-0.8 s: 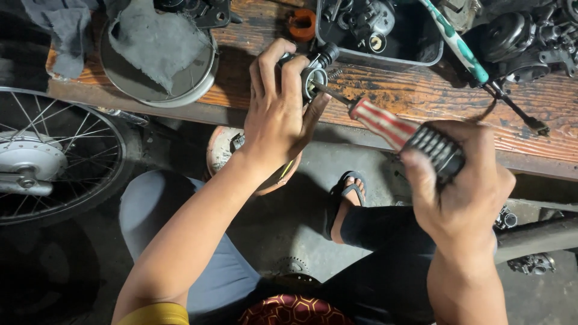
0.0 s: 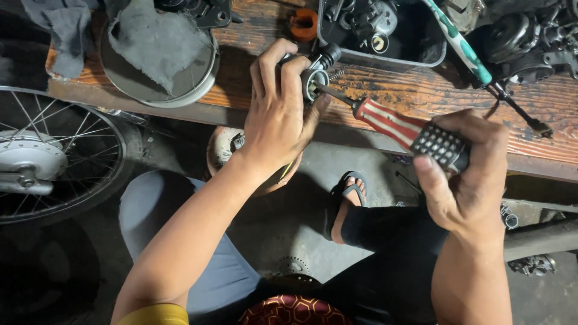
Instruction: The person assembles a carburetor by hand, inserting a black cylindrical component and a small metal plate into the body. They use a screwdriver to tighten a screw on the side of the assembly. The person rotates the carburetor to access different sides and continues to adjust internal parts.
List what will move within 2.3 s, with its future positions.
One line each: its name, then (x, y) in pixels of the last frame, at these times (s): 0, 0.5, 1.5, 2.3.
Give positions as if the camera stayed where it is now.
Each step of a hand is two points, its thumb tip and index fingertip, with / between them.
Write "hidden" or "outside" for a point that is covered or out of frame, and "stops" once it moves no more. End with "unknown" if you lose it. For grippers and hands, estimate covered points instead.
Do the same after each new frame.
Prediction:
red and white striped screwdriver: (394, 127) (395, 127) (369, 141) (369, 147)
left hand: (330, 94)/(306, 60) (325, 99)/(310, 56) (302, 84)/(313, 56) (303, 93)/(313, 57)
right hand: (421, 155)/(453, 120) (417, 154)/(448, 123) (380, 173)/(418, 144) (385, 192)/(397, 165)

